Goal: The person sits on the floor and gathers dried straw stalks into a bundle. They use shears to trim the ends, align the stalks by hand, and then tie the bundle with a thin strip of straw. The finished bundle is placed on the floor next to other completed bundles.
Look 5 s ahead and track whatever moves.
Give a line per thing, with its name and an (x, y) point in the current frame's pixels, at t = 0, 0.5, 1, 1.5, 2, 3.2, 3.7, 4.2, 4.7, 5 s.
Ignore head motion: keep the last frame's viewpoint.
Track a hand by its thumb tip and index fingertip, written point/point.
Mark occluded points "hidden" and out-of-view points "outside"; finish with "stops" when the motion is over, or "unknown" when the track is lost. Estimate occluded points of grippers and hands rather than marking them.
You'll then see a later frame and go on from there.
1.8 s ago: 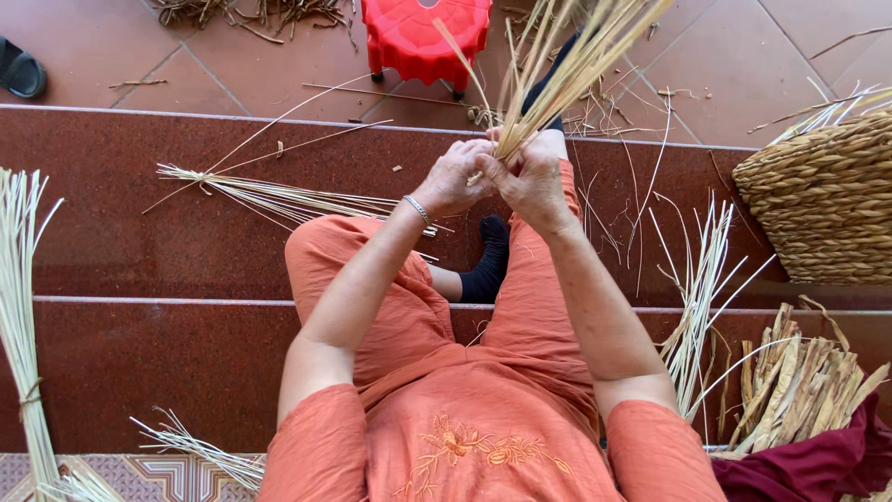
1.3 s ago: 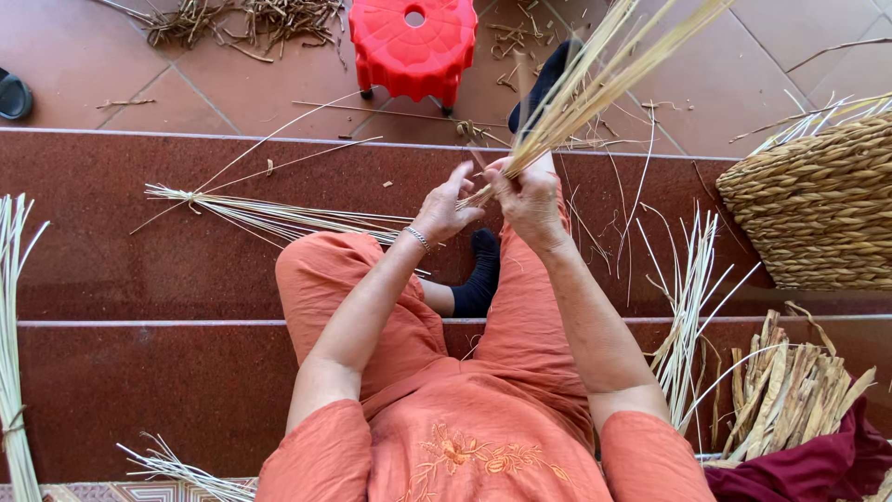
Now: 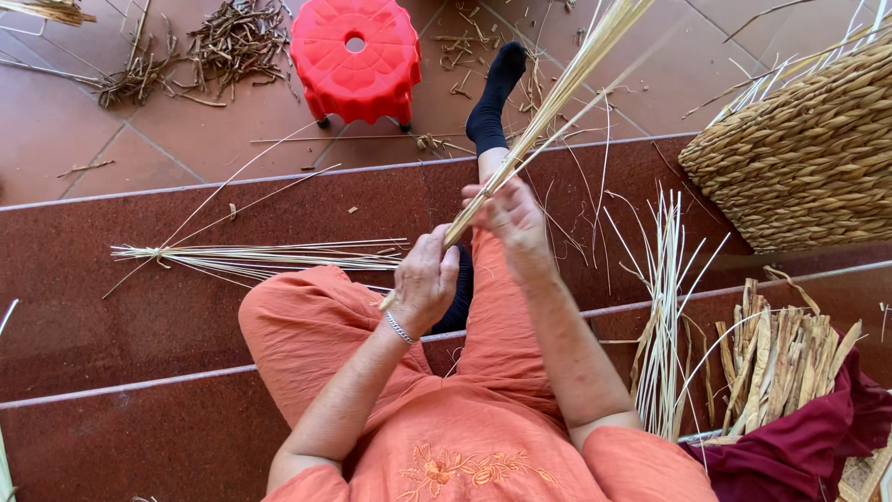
bundle of long pale straw stalks: (523, 146) (460, 145) (442, 142) (438, 133) (392, 138) (363, 125) (362, 140) (339, 160) (333, 151) (321, 147)
single tan straw stalk: hidden hidden hidden hidden hidden (444, 94) (451, 116) (451, 131) (415, 110) (416, 89)
left hand: (455, 250)/(449, 227) (471, 210)/(431, 189) (426, 180)/(432, 182) (433, 204)/(441, 180) (397, 191)/(395, 189) (385, 145)/(388, 134) (376, 150)/(371, 124) (368, 143)/(385, 159) (373, 151)/(386, 148) (370, 148)/(378, 148)
right hand: (491, 202)/(488, 181) (468, 217)/(454, 210) (467, 220)/(453, 215) (468, 214)/(457, 209) (443, 236)/(429, 236) (442, 224)/(447, 224) (440, 220)/(443, 222) (440, 215)/(433, 223) (426, 215)/(418, 219) (420, 211)/(410, 217)

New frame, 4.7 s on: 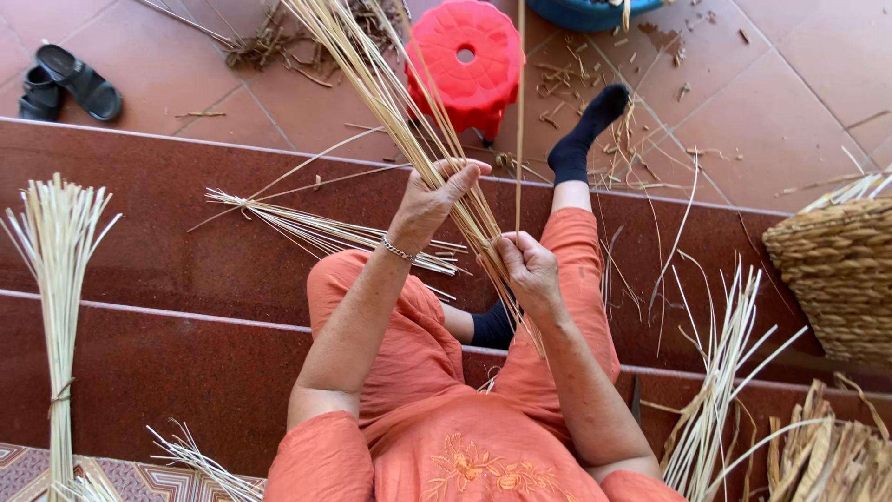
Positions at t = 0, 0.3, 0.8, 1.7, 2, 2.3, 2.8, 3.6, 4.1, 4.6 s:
bundle of long pale straw stalks: (432, 160) (422, 154) (397, 159) (393, 223) (415, 207) (429, 202) (409, 200) (402, 192) (410, 186) (406, 195)
small bunch of tan straw stalks: hidden hidden hidden hidden hidden hidden hidden hidden (484, 177) (498, 193)
single tan straw stalk: (519, 139) (525, 120) (623, 124) hidden hidden hidden hidden hidden hidden hidden
left hand: (472, 170)/(483, 169) (467, 166)/(474, 167) (429, 159)/(444, 167) (379, 178)/(388, 186) (433, 195)/(437, 199) (467, 206)/(477, 209) (442, 187)/(454, 191) (446, 194)/(447, 199) (441, 198)/(454, 204) (411, 194)/(441, 188)
right hand: (501, 241)/(492, 243) (497, 235)/(484, 238) (611, 222)/(604, 210) outside (649, 406)/(655, 405) (536, 295)/(546, 276) (602, 237)/(610, 240) (493, 263)/(491, 253) (519, 234)/(509, 229) (521, 238)/(509, 238)

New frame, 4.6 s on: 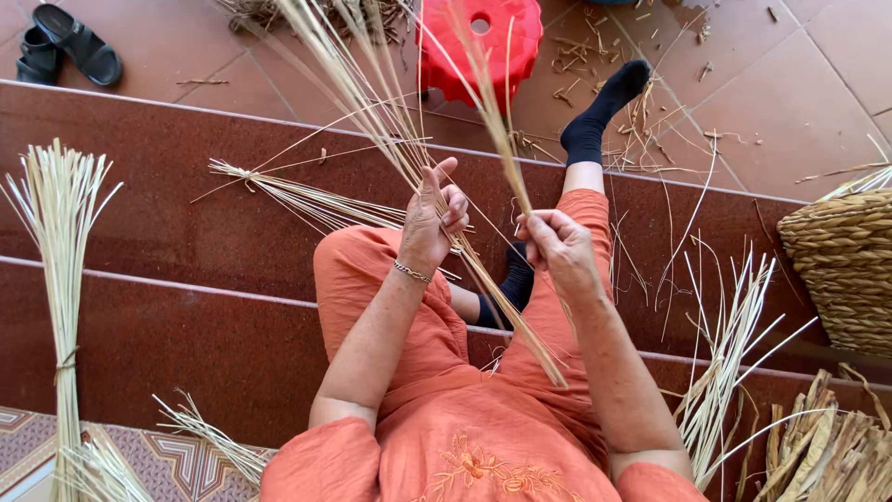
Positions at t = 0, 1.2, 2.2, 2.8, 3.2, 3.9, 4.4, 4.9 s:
bundle of long pale straw stalks: (418, 174) (419, 188) (421, 184) (431, 186) (423, 181) (369, 112) (370, 110) (383, 123)
small bunch of tan straw stalks: (513, 174) (471, 215) (472, 217) (474, 212) (472, 215) (466, 212) (465, 211) (471, 222)
left hand: (424, 173)/(454, 167) (444, 180)/(460, 190) (459, 194)/(466, 197) (472, 200)/(475, 201) (465, 196)/(469, 197) (446, 185)/(454, 191) (449, 185)/(460, 187) (454, 185)/(464, 187)
right hand: (534, 221)/(522, 221) (515, 244)/(499, 249) (507, 250)/(504, 243) (508, 241)/(520, 244) (513, 240)/(533, 264) (510, 245)/(514, 242) (496, 247)/(516, 265) (493, 265)/(496, 250)

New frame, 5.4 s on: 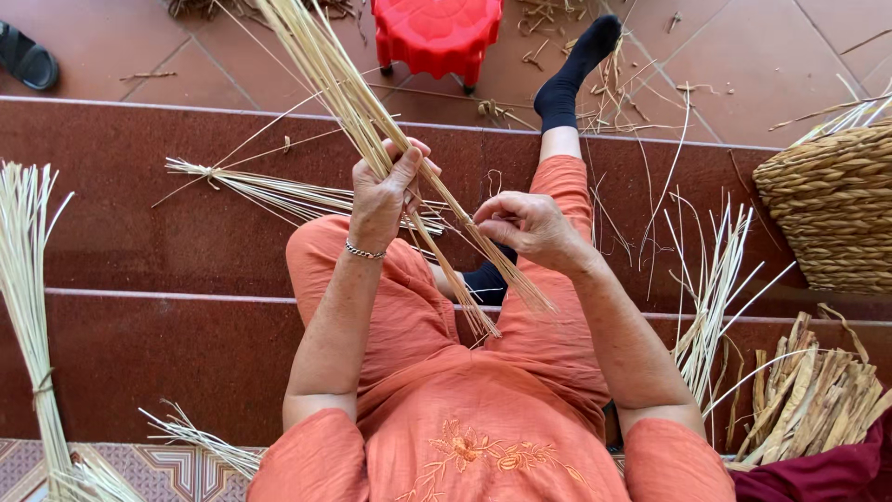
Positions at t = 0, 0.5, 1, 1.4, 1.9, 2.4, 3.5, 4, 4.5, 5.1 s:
bundle of long pale straw stalks: (369, 146) (331, 138) (291, 147) (338, 134) (329, 118) (376, 55) (449, 41) (422, 114) stops
small bunch of tan straw stalks: (435, 181) (415, 180) (391, 169) (418, 175) (468, 139) (619, 102) (557, 86) (481, 130) (449, 126) (473, 147)
left hand: (413, 147)/(425, 151) (369, 132)/(382, 142) (315, 131)/(328, 136) (378, 136)/(390, 138) (374, 134)/(399, 136) (399, 80)/(387, 82) (461, 115)/(452, 99) (475, 151)/(474, 134) (442, 122)/(406, 105) (409, 124)/(420, 124)
right hand: (482, 231)/(481, 222) (500, 245)/(505, 238) (625, 182)/(639, 150) (449, 192)/(441, 173) (477, 166)/(469, 172) (610, 137)/(596, 131) (540, 142)/(534, 131) (489, 188)/(482, 173) (472, 200)/(475, 176) (480, 194)/(470, 192)

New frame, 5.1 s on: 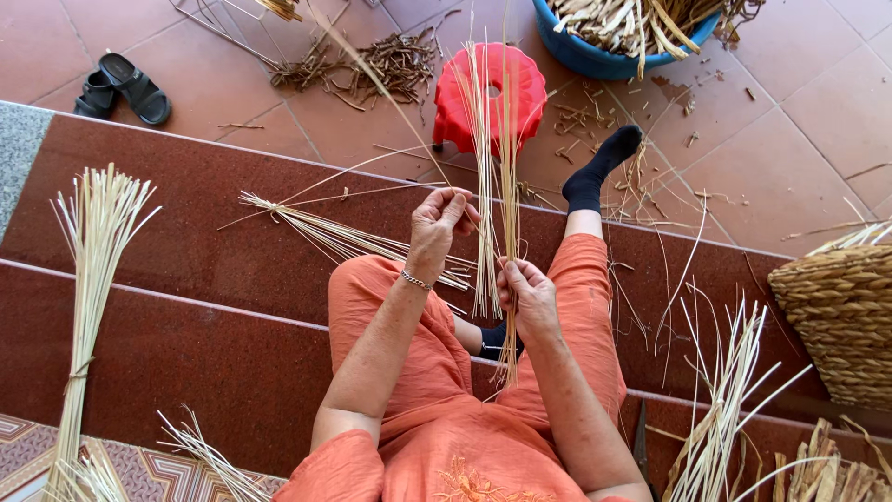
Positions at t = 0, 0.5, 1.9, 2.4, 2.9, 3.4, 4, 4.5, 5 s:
small bunch of tan straw stalks: (510, 223) (541, 238) (498, 228) (512, 230) (587, 211) (502, 202) (493, 204) (515, 204) (538, 206)
few long thin straw stalks: (411, 128) (405, 180) (393, 85) (291, 99) (241, 131) (290, 137) (399, 171) (341, 137) (310, 131)
left hand: (459, 196)/(469, 198) (411, 187)/(424, 187) (401, 80)/(406, 76) (273, 74)/(289, 77) (204, 102)/(222, 98) (271, 104)/(284, 98) (401, 164)/(420, 174) (355, 109)/(362, 113) (312, 101)/(336, 109)
right hand: (512, 264)/(502, 262) (535, 260)/(528, 259) (510, 261)/(508, 252) (522, 257)/(520, 261) (579, 233)/(572, 233) (516, 250)/(513, 254) (505, 248)/(504, 247) (536, 236)/(537, 224) (551, 245)/(552, 232)

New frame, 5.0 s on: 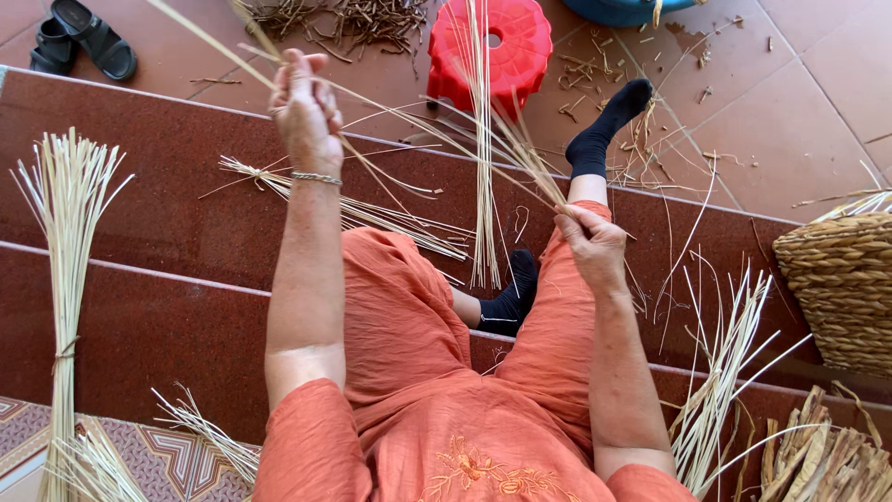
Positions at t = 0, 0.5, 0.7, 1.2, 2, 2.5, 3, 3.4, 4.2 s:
small bunch of tan straw stalks: (544, 174) (699, 199) (669, 184) (539, 195) (416, 167) (503, 181) (520, 185) (501, 178) (467, 202)
few long thin straw stalks: (293, 91) (242, 103) (265, 105) (299, 118) (121, 204) (325, 155) (365, 162) (412, 163) hidden
left hand: (292, 55)/(321, 64) (219, 67)/(252, 83) (247, 70)/(277, 86) (284, 76)/(307, 80) (100, 171)/(104, 156) (321, 133)/(338, 127) (364, 160)/(382, 150) (417, 163)/(413, 149) (457, 168)/(482, 169)
right hand: (556, 216)/(557, 202) (678, 216)/(662, 224) (657, 212)/(643, 217) (540, 235)/(539, 236) (421, 198)/(426, 197) (504, 178)/(493, 171) (520, 186)/(508, 178) (501, 185)/(491, 179) (485, 167)/(476, 155)

